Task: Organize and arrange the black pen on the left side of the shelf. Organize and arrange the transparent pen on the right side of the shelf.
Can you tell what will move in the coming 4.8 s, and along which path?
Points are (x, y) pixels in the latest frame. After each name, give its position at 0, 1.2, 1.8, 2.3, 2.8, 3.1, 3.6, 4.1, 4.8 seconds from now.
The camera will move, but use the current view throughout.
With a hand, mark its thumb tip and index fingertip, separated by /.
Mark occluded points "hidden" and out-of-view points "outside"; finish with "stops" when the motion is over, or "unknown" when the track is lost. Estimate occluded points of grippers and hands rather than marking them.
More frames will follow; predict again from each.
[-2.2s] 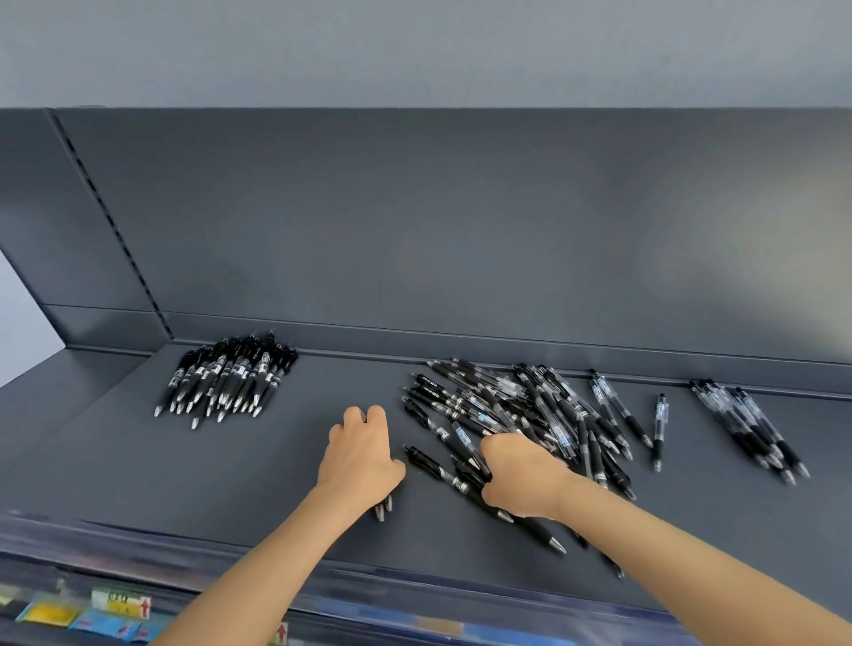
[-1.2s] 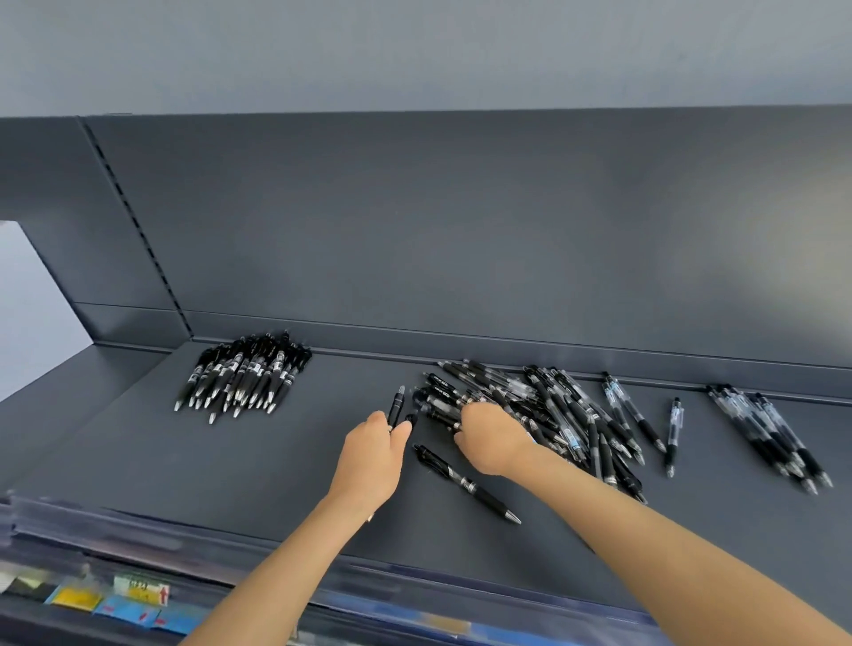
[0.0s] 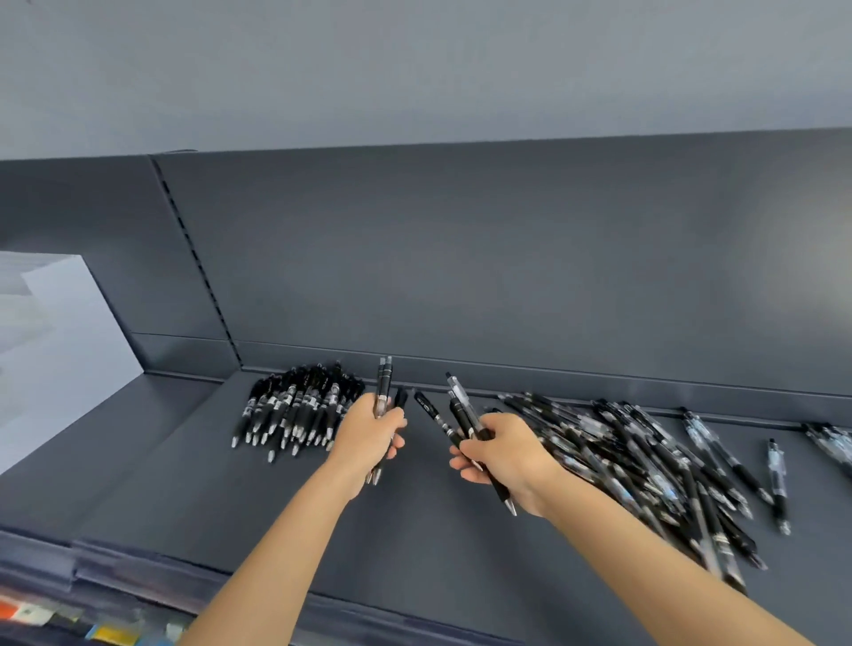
bunch of black pens: (381, 413) (282, 390) (280, 404) hidden hidden hidden hidden hidden hidden
black pen with silver band: (390, 434) (285, 404) hidden hidden hidden hidden hidden hidden hidden
pair of black pens: (459, 442) (307, 401) (284, 407) hidden hidden hidden hidden hidden hidden
transparent pen with black grip: (477, 429) (310, 396) (298, 390) (362, 362) (581, 397) (790, 428) outside outside outside
pair of transparent pens: (723, 457) (723, 457) (723, 457) (723, 457) (723, 457) (723, 457) (723, 457) (723, 457) (782, 482)
left hand: (397, 416)/(396, 412) (285, 400)/(293, 373) (263, 390)/(273, 374) (327, 389)/(326, 354) (551, 416)/(538, 370) (735, 455)/(701, 399) (805, 493)/(765, 443) (737, 480)/(710, 438) (726, 506)/(696, 447)
right hand: (462, 447)/(464, 421) (311, 409)/(316, 408) (304, 410)/(308, 406) (364, 391)/(359, 400) (620, 411)/(615, 401) (831, 445)/(820, 440) outside (781, 490)/(777, 481) (774, 469)/(762, 470)

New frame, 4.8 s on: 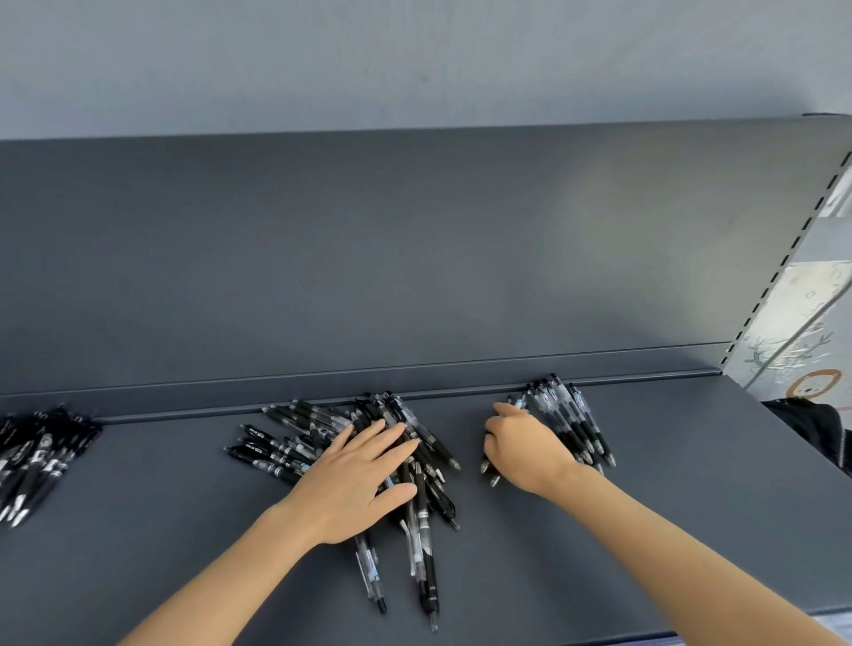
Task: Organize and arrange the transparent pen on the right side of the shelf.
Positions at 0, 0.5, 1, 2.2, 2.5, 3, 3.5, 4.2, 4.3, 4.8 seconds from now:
transparent pen with black grip: (506, 446) (525, 439) (547, 452) stops
pair of transparent pens: (497, 442) (514, 427) (521, 437) stops
bunch of three black pens: hidden hidden hidden hidden hidden (251, 481) (263, 468) (270, 443) (272, 441) (235, 426)
transparent pen with black grip: hidden hidden hidden (244, 552) (244, 552) (214, 556) (203, 561) stops
left hand: (414, 486)/(420, 428) (420, 493)/(421, 430) (390, 457)/(372, 415) (285, 514)/(252, 444) (271, 540)/(217, 472) (198, 514)/(225, 499) (213, 472)/(235, 453) (261, 452)/(233, 431) (259, 450)/(221, 424) (226, 408)/(229, 400)
right hand: (490, 432)/(490, 433) (508, 454)/(503, 452) (395, 472)/(396, 438) (360, 470)/(354, 452) (301, 486)/(305, 471) (329, 502)/(336, 488) (338, 475)/(345, 469) (337, 455)/(334, 446) (337, 456)/(334, 444) (301, 448)/(300, 438)

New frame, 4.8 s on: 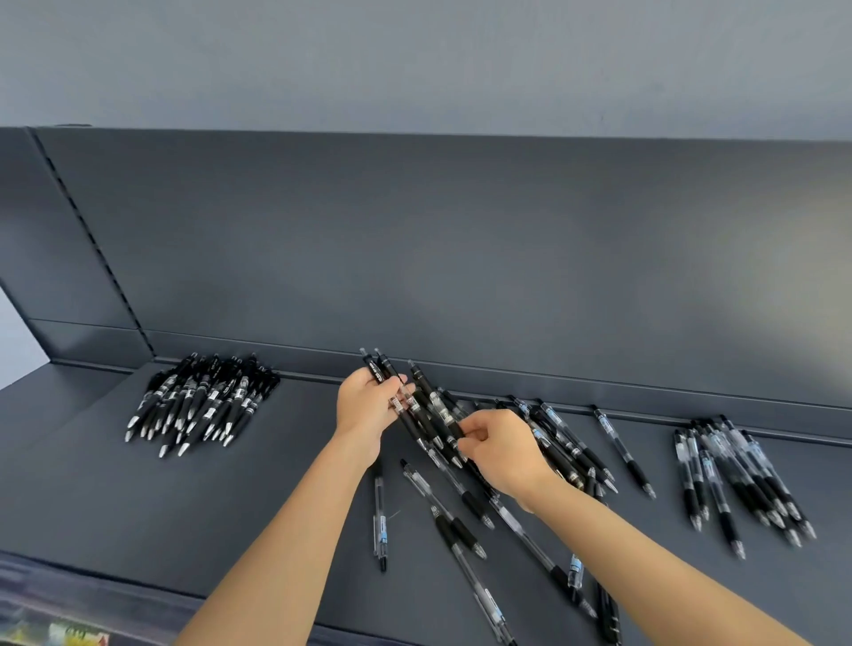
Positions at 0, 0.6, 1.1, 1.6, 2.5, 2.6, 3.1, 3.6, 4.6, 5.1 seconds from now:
bunch of three black pens: (402, 402) (380, 412) (364, 429) (350, 429) (338, 453) (333, 454) (223, 433) (175, 382) (193, 379) hidden
pair of black pens: hidden hidden (423, 430) (431, 424) (422, 425) (417, 420) (313, 419) (218, 392) (227, 401) hidden
left hand: (397, 384)/(400, 378) (386, 385)/(389, 381) (368, 403)/(370, 394) (356, 407)/(361, 402) (346, 440)/(352, 425) (342, 441)/(346, 427) (233, 428)/(233, 412) (187, 373)/(172, 360) (209, 387)/(191, 356) (276, 401)/(263, 349)
right hand: (463, 436)/(459, 426) (417, 438)/(417, 436) (472, 460)/(472, 459) (442, 410)/(418, 409) (446, 430)/(441, 431) (432, 422)/(439, 416) (313, 424)/(309, 413) (215, 387)/(233, 378) (260, 391)/(274, 362) (359, 403)/(368, 373)

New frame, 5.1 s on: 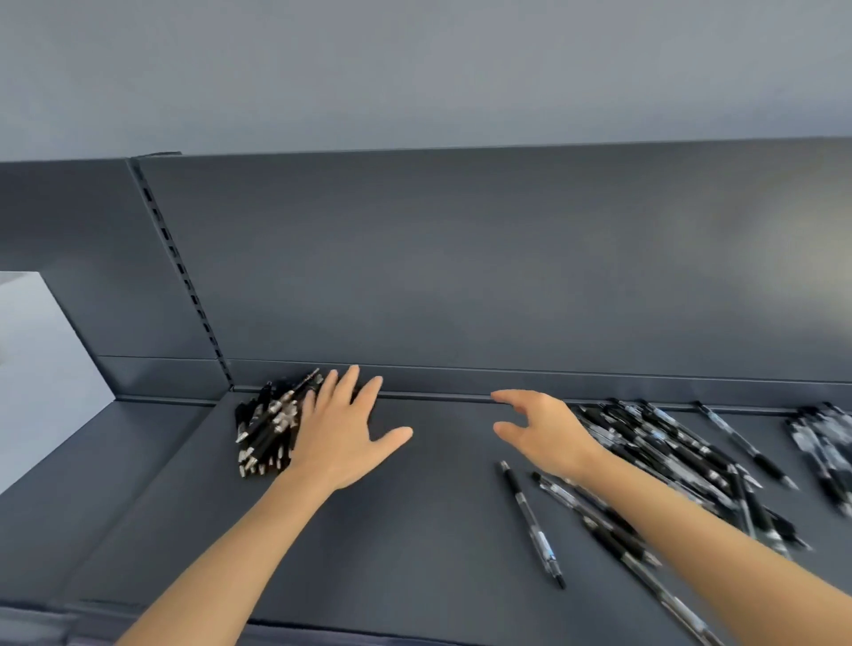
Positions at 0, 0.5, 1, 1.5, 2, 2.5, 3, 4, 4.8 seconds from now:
transparent pen with black grip: (531, 523) (531, 523) (556, 538) (542, 507) (524, 512) (511, 526) (524, 514) (573, 504) (562, 459)
transparent pen with black grip: (652, 583) (652, 583) (652, 583) (652, 583) (620, 590) (597, 586) (634, 468) (741, 457) (715, 492)
transparent pen with black grip: (718, 562) (718, 562) (728, 564) (711, 528) (752, 526) (754, 534) (779, 527) (780, 536) (740, 503)
pair of transparent pens: (599, 513) (599, 513) (599, 513) (599, 513) (599, 513) (599, 513) (599, 513) (596, 505) (568, 461)
left hand: (408, 423)/(377, 371) (541, 492)/(540, 469) (503, 525)/(529, 508) (507, 493)/(517, 494) (513, 491)/(509, 489) (504, 503)/(501, 501) (520, 495)/(518, 497) (569, 487)/(553, 443) (547, 477)/(554, 465)
right hand: (496, 419)/(491, 387) (650, 505)/(624, 471) (688, 544)/(654, 508) (640, 503)/(622, 493) (627, 553)/(618, 565) (609, 577)/(593, 590) (622, 469)/(617, 464) (719, 464)/(716, 461) (715, 494)/(717, 493)

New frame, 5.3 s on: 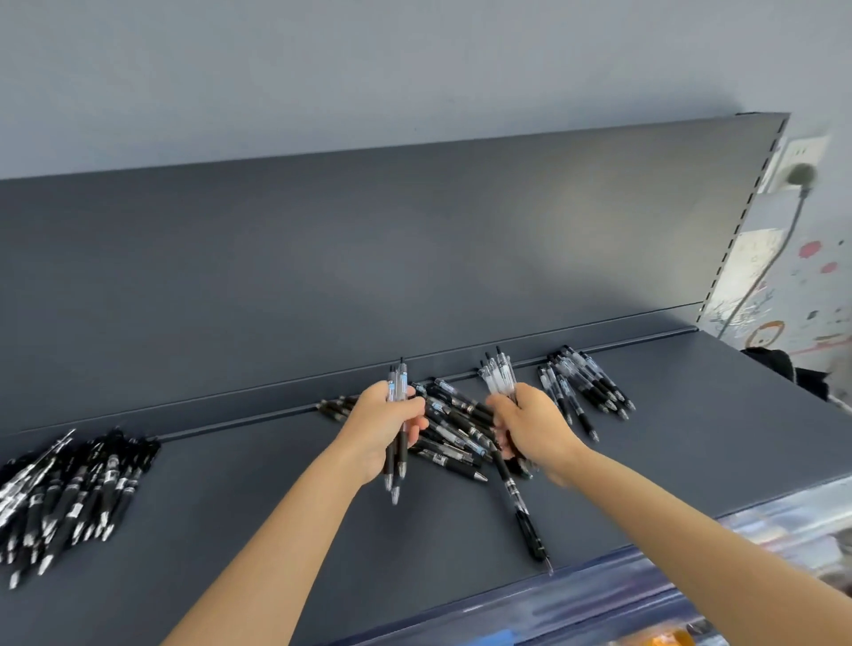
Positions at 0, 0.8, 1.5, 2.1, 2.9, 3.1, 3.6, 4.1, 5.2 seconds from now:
transparent pen with black grip: (393, 429) (522, 396) (562, 394) (555, 403) (555, 403) (555, 403) (555, 403) hidden hidden
transparent pen with black grip: (506, 402) (643, 354) (628, 369) (620, 372) (620, 372) (620, 372) (620, 372) hidden hidden
transparent pen with black grip: (499, 406) (634, 358) (614, 375) hidden hidden hidden hidden hidden hidden
pair of transparent pens: (401, 432) (534, 390) (575, 387) (580, 394) hidden hidden hidden hidden hidden
pair of black pens: hidden hidden hidden hidden (462, 452) (462, 452) (440, 444) (414, 414) (350, 424)
left hand: (421, 405)/(416, 394) (532, 381)/(517, 365) (574, 390)/(549, 356) (545, 387)/(517, 356) (452, 467)/(435, 419) (446, 465)/(431, 421) (420, 483)/(445, 463) (413, 412)/(418, 405) (362, 413)/(370, 414)
right hand: (497, 400)/(498, 417) (648, 373)/(642, 365) (607, 377)/(632, 383) (588, 370)/(585, 351) (492, 428)/(481, 424) (485, 428)/(472, 418) (474, 424)/(473, 421) (499, 409)/(505, 403) (443, 427)/(446, 434)

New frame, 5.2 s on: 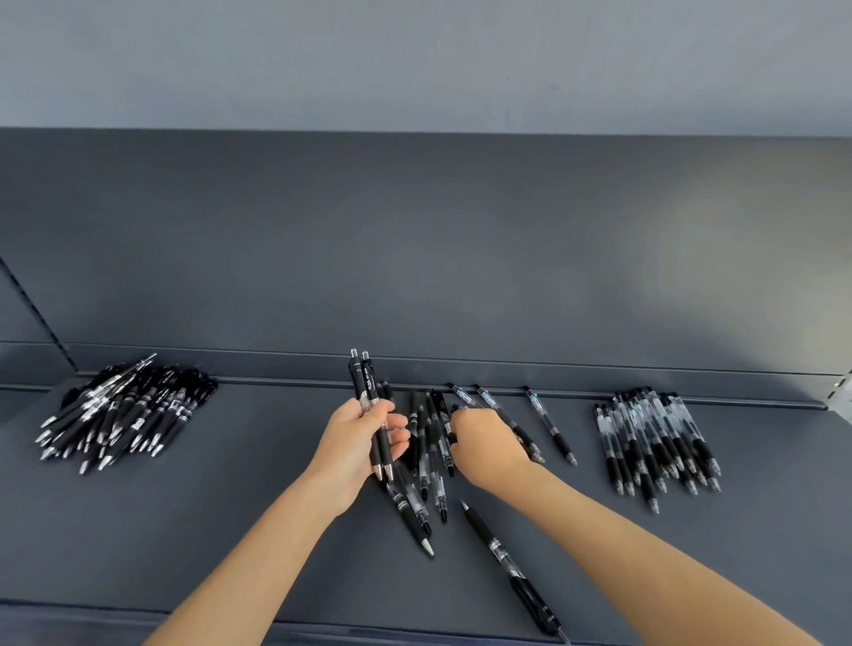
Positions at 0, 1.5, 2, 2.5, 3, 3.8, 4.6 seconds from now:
pair of black pens: (371, 414) (355, 463) (295, 452) (115, 400) (113, 413) (130, 409) hidden
bunch of black pens: (513, 570) (475, 508) (381, 443) (253, 414) (205, 409) stops
left hand: (388, 406)/(396, 409) (368, 465)/(376, 453) (316, 454)/(316, 435) (120, 412)/(118, 420) (134, 396)/(133, 368) (306, 409)/(318, 384) (340, 410)/(386, 405)
right hand: (471, 442)/(471, 450) (496, 489)/(488, 498) (392, 467)/(386, 465) (262, 436)/(243, 433) (195, 429)/(179, 428) (342, 431)/(348, 418) (481, 452)/(477, 461)

